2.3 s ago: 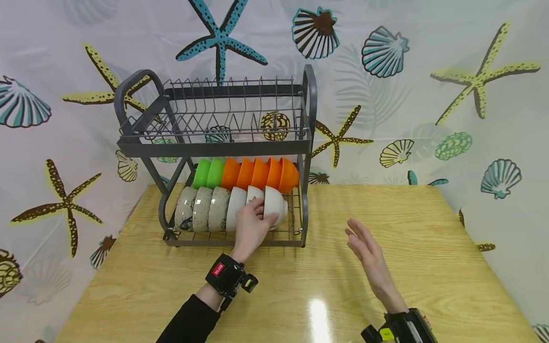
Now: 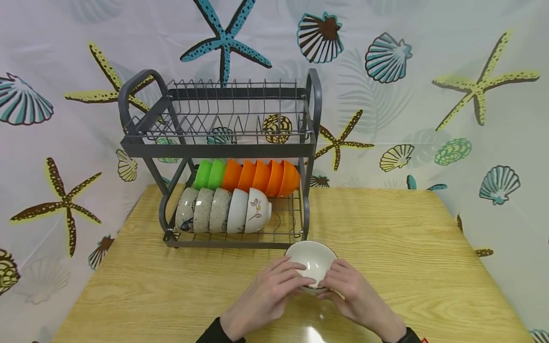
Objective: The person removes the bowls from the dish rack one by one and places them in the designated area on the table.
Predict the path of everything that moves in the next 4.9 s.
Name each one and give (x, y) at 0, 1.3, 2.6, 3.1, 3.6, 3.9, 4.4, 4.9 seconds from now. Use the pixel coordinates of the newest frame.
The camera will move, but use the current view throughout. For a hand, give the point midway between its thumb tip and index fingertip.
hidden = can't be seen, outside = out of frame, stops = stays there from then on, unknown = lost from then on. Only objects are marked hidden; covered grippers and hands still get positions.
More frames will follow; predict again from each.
white ceramic bowl with dark rim: (311, 265) (347, 235) (347, 214) stops
left hand: (307, 282) (288, 278) (285, 274) (268, 246) (257, 223) (257, 216) (256, 210) (259, 206)
right hand: (318, 288) (339, 251) (339, 228) (341, 233) (346, 238) stops

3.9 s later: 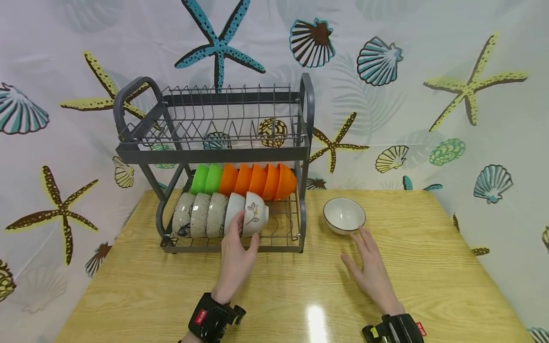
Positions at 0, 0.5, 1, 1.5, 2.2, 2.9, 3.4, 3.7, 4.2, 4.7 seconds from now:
white ceramic bowl with floral print: (256, 213) (256, 213) (257, 213) (257, 212) (266, 212) (277, 224) (284, 237) (291, 245) (297, 255) (303, 259)
left hand: (254, 220) (253, 213) (255, 209) (259, 212) (266, 216) (278, 238) (287, 254) (288, 263) (294, 274) (292, 278)
right hand: (344, 242) (345, 242) (344, 242) (343, 242) (342, 241) (337, 242) (328, 242) (321, 248) (305, 270) (309, 284)

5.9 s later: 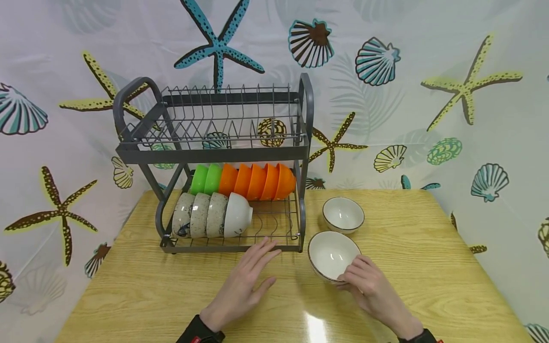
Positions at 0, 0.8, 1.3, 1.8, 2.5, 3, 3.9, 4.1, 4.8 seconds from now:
white ceramic bowl with floral print: (334, 256) (351, 240) (353, 227) (351, 215) (347, 209) stops
left hand: (280, 260) (274, 261) (272, 262) (272, 262) (270, 263) (270, 264) (262, 251) (257, 245) (241, 230)
right hand: (337, 280) (350, 261) (351, 248) (348, 236) (342, 228) (341, 226) (342, 224) (343, 227) (349, 237)

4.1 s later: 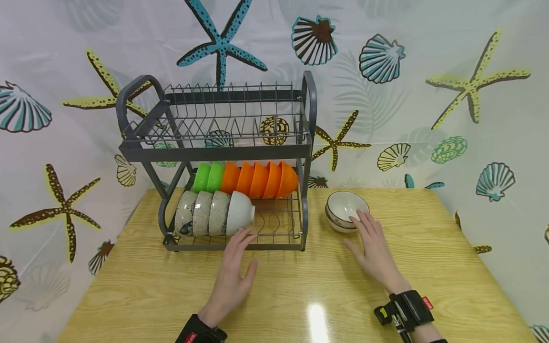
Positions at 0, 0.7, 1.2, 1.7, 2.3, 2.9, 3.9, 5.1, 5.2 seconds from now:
white ceramic bowl with dark rim: (240, 212) (240, 212) (240, 212) (240, 212) (241, 212) (241, 213) (244, 212) (261, 228) (265, 231)
left hand: (259, 244) (244, 228) (238, 219) (238, 213) (240, 209) (242, 210) (242, 209) (259, 240) (263, 244)
right hand: (346, 227) (352, 236) (356, 242) (355, 244) (355, 245) (357, 245) (356, 245) (342, 243) (338, 245)

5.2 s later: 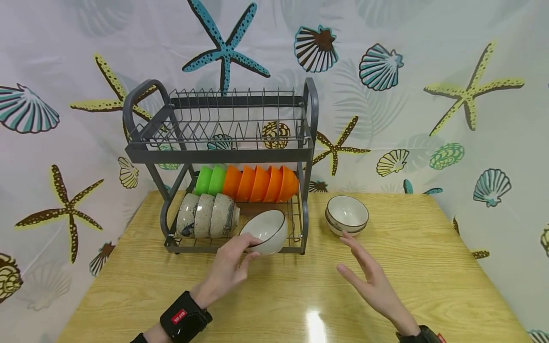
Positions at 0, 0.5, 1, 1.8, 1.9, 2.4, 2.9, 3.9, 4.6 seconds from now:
white ceramic bowl with dark rim: (266, 232) (282, 246) (292, 254) (303, 260) (305, 260) (325, 257) (348, 242) (355, 209) (352, 207)
left hand: (264, 245) (279, 264) (288, 276) (297, 280) (298, 280) (293, 265) (285, 262) (281, 262) (281, 263)
right hand: (338, 247) (318, 258) (305, 272) (312, 281) (314, 281) (332, 277) (350, 263) (355, 227) (352, 222)

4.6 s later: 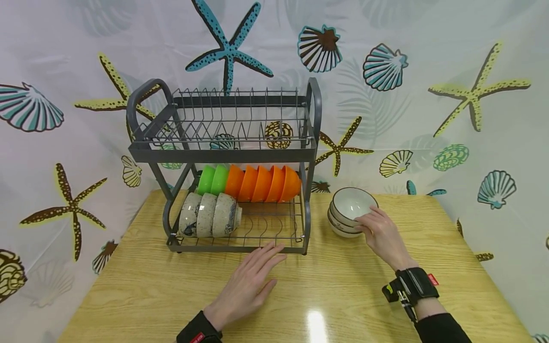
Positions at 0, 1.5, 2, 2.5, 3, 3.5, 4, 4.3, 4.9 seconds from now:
left hand: (283, 264) (276, 257) (259, 241) (237, 228) (228, 220) (227, 219) (229, 218) (229, 215) (235, 213)
right hand: (354, 223) (354, 229) (357, 237) (359, 239) (358, 238) stops

